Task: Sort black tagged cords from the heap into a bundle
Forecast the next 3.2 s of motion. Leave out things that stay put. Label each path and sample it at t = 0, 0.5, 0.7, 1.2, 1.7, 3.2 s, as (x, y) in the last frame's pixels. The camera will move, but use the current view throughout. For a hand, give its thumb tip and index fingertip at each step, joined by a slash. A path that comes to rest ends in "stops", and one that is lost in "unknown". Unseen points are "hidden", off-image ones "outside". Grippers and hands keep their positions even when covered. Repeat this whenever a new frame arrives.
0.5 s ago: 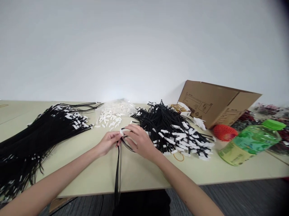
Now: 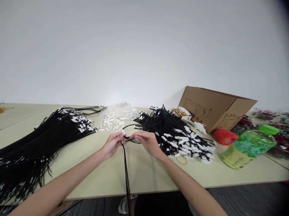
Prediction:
bundle of black cords with white tags: (124, 141) (126, 136) (127, 138) (128, 140) stops
left hand: (125, 133)/(126, 137) (127, 133)/(127, 139) (128, 135)/(127, 141) (130, 137)/(127, 144) stops
right hand: (136, 136)/(132, 137) (157, 118)/(154, 115) (138, 131)/(135, 134) (136, 134)/(136, 138) (136, 135)/(136, 139) (137, 136)/(136, 141)

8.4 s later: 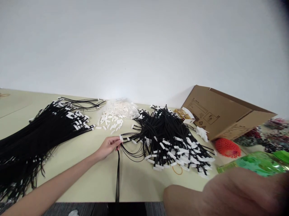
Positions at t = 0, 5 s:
bundle of black cords with white tags: (122, 145) (118, 139)
left hand: (122, 140)/(122, 146) (116, 134)/(117, 134)

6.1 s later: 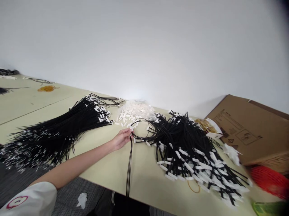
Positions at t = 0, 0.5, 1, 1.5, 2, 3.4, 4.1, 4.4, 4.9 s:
bundle of black cords with white tags: (132, 136) (133, 135) (133, 135) (132, 137) (133, 137) (134, 139) (137, 142) stops
left hand: (133, 131)/(134, 132) (132, 131)/(134, 131) (133, 131)/(134, 131) (133, 133)/(135, 133) (134, 133)/(135, 134) (137, 134)/(137, 137) (139, 138)/(138, 142) stops

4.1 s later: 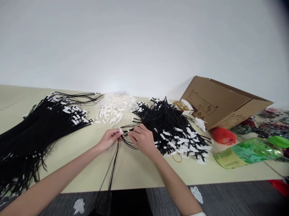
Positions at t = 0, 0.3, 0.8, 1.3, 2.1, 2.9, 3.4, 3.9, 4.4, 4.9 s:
right hand: (130, 134)/(130, 136) (130, 134)/(129, 137) (130, 135)/(129, 139) (129, 135)/(128, 140) (127, 136)/(127, 140) (127, 134)/(125, 136) (128, 135)/(125, 138) (128, 136)/(124, 138) (128, 136)/(124, 140) (127, 136)/(123, 136)

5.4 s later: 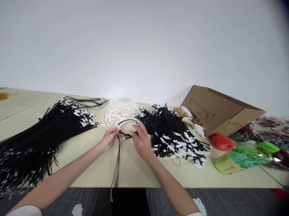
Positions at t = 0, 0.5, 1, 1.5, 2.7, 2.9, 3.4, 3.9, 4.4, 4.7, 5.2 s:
bundle of black cords with white tags: (121, 135) (127, 138) (124, 140) (133, 135) (132, 137) (132, 137) (132, 137) (132, 138) (133, 138) stops
left hand: (121, 129)/(122, 131) (128, 133)/(128, 134) (124, 133)/(125, 134) (135, 129)/(135, 133) (133, 132)/(134, 134) (133, 132)/(134, 134) (133, 133)/(135, 136) (134, 133)/(134, 137) (134, 135)/(135, 139) (135, 135)/(134, 141) (136, 137)/(136, 141)
right hand: (134, 136)/(129, 133) (127, 143)/(125, 142) (130, 139)/(125, 140) (151, 121)/(148, 121) (145, 133)/(144, 135) (145, 133)/(144, 134) (141, 135)/(140, 136) (142, 135)/(142, 140) (141, 134)/(140, 137) (140, 135)/(139, 137) (140, 137)/(139, 139)

